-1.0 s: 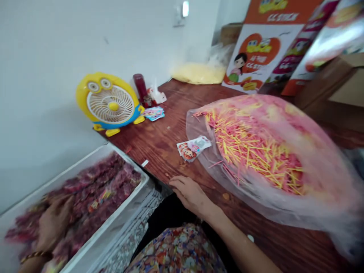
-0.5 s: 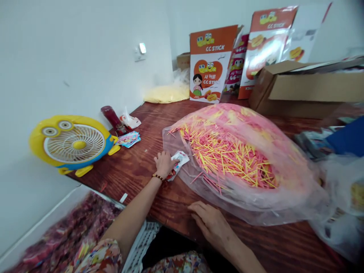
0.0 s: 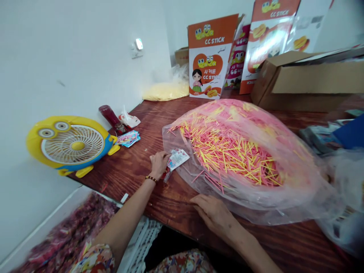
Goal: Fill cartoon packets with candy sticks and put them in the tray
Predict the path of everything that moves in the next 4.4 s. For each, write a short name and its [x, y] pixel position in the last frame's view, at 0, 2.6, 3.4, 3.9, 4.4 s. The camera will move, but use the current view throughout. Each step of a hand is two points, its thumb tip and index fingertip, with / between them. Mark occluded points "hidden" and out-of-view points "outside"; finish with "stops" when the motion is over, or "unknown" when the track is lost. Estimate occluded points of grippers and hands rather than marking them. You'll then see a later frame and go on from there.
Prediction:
clear cartoon girl packet: [172, 163] [228, 216] [234, 209] [233, 207] [226, 208]
left hand: [169, 155]/[169, 158] [236, 205]/[236, 211] [240, 197]/[239, 202] [237, 196]/[238, 202] [236, 197]/[237, 201]

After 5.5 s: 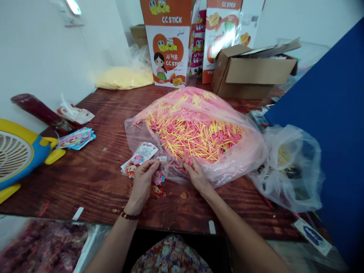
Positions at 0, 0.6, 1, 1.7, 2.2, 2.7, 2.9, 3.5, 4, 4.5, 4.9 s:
clear cartoon girl packet: [159, 177] [158, 182] [169, 186] [171, 181] [173, 169] [166, 166] [163, 164] [168, 168] [170, 168] [173, 168] [174, 172]
bunch of pink candy sticks: [188, 161] [186, 163] [195, 153] [182, 160] [176, 159] [170, 159] [167, 157] [172, 160] [174, 161] [177, 163] [178, 165]
left hand: [159, 163]/[160, 164] [157, 168]/[158, 169] [172, 175]/[173, 177] [177, 168]/[178, 169] [176, 161]/[177, 159] [166, 155]/[171, 155] [164, 154]/[168, 154] [169, 154]/[174, 155] [178, 167]/[179, 164] [180, 167]/[180, 168] [181, 168]/[181, 171]
right hand: [183, 163]/[181, 162] [182, 164]/[179, 164] [194, 147]/[194, 146] [183, 155]/[177, 155] [176, 146]/[173, 149] [170, 145]/[171, 147] [173, 143]/[173, 146] [176, 149]/[176, 152] [177, 150]/[182, 156] [184, 157]/[185, 161] [183, 159]/[183, 163]

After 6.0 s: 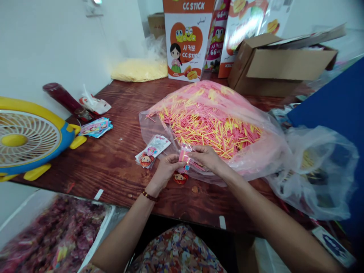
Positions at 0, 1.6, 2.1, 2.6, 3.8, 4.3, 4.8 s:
clear cartoon girl packet: [183, 165] [174, 164] stops
bunch of pink candy sticks: [184, 156] [176, 159] stops
left hand: [189, 164]/[187, 161] [213, 201]/[222, 193] [213, 200]/[222, 193] [212, 197]/[220, 190] [191, 155]/[193, 153] [188, 161]/[192, 158] [189, 171]/[194, 169]

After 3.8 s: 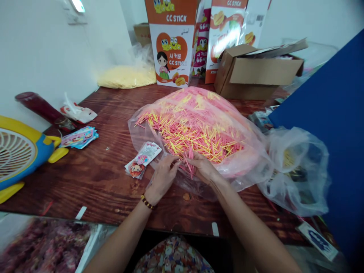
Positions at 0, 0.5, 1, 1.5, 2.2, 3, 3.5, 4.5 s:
clear cartoon girl packet: [143, 159] [143, 159] [143, 159] [143, 159] [143, 159] [143, 159] [147, 153] [170, 190]
bunch of pink candy sticks: [189, 162] [186, 167] [189, 165] [184, 169] [182, 167] [192, 159] stops
left hand: [180, 162]/[183, 159] [178, 168]/[181, 164] [179, 178]/[184, 175] [179, 180]/[184, 179] [177, 180]/[182, 174] [173, 176]/[176, 170] [146, 151]/[139, 150] [177, 175]/[172, 178]
right hand: [186, 159]/[186, 155] [186, 164]/[185, 162] [191, 160]/[191, 158] [189, 177]/[183, 175] [189, 167]/[186, 166] [188, 162]/[189, 162] [188, 164]/[184, 162] [188, 163]/[185, 162]

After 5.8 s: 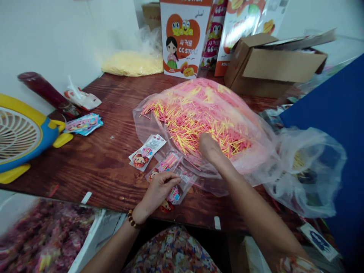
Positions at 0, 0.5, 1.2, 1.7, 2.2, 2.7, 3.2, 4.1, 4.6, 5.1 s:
clear cartoon girl packet: [177, 190] [179, 191] [182, 189] [184, 176] [180, 164] [175, 169] [175, 168] [162, 175] [163, 167] [164, 166]
bunch of pink candy sticks: hidden [209, 152] [203, 159] [189, 164] [184, 158] [180, 160] [177, 160] [168, 165] [168, 159] [169, 159]
left hand: [180, 180]/[180, 185] [185, 176]/[185, 180] [186, 172]/[186, 175] [189, 164]/[189, 163] [180, 158]/[185, 157] [184, 167]/[182, 164] [182, 170]/[181, 162] [158, 181]/[158, 174] [157, 175]/[161, 166] [157, 173]/[162, 165]
right hand: [200, 141]/[198, 140] [209, 146]/[205, 147] [200, 154]/[195, 155] [193, 162]/[186, 147] [192, 159]/[194, 163] [188, 155]/[192, 156] [181, 162]/[184, 165] [176, 165]/[181, 173] [184, 163]/[184, 167] [207, 154]/[204, 154]

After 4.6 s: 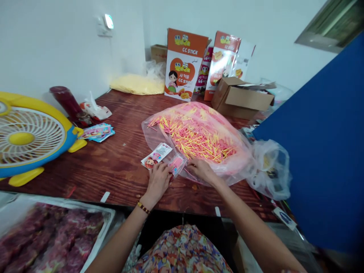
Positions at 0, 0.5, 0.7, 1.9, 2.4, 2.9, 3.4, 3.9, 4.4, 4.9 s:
bunch of pink candy sticks: hidden hidden hidden hidden hidden hidden [214, 145] [201, 158] stops
left hand: [168, 175]/[171, 168] [168, 174]/[171, 167] [168, 169]/[170, 163] [156, 155]/[150, 151] [157, 152]/[152, 152] [154, 151]/[152, 151] [154, 150]/[153, 151] [157, 147]/[154, 147] [161, 148]/[156, 150] [163, 146]/[157, 147]
right hand: [190, 165]/[189, 168] [207, 157]/[204, 158] [224, 149]/[220, 149] unknown

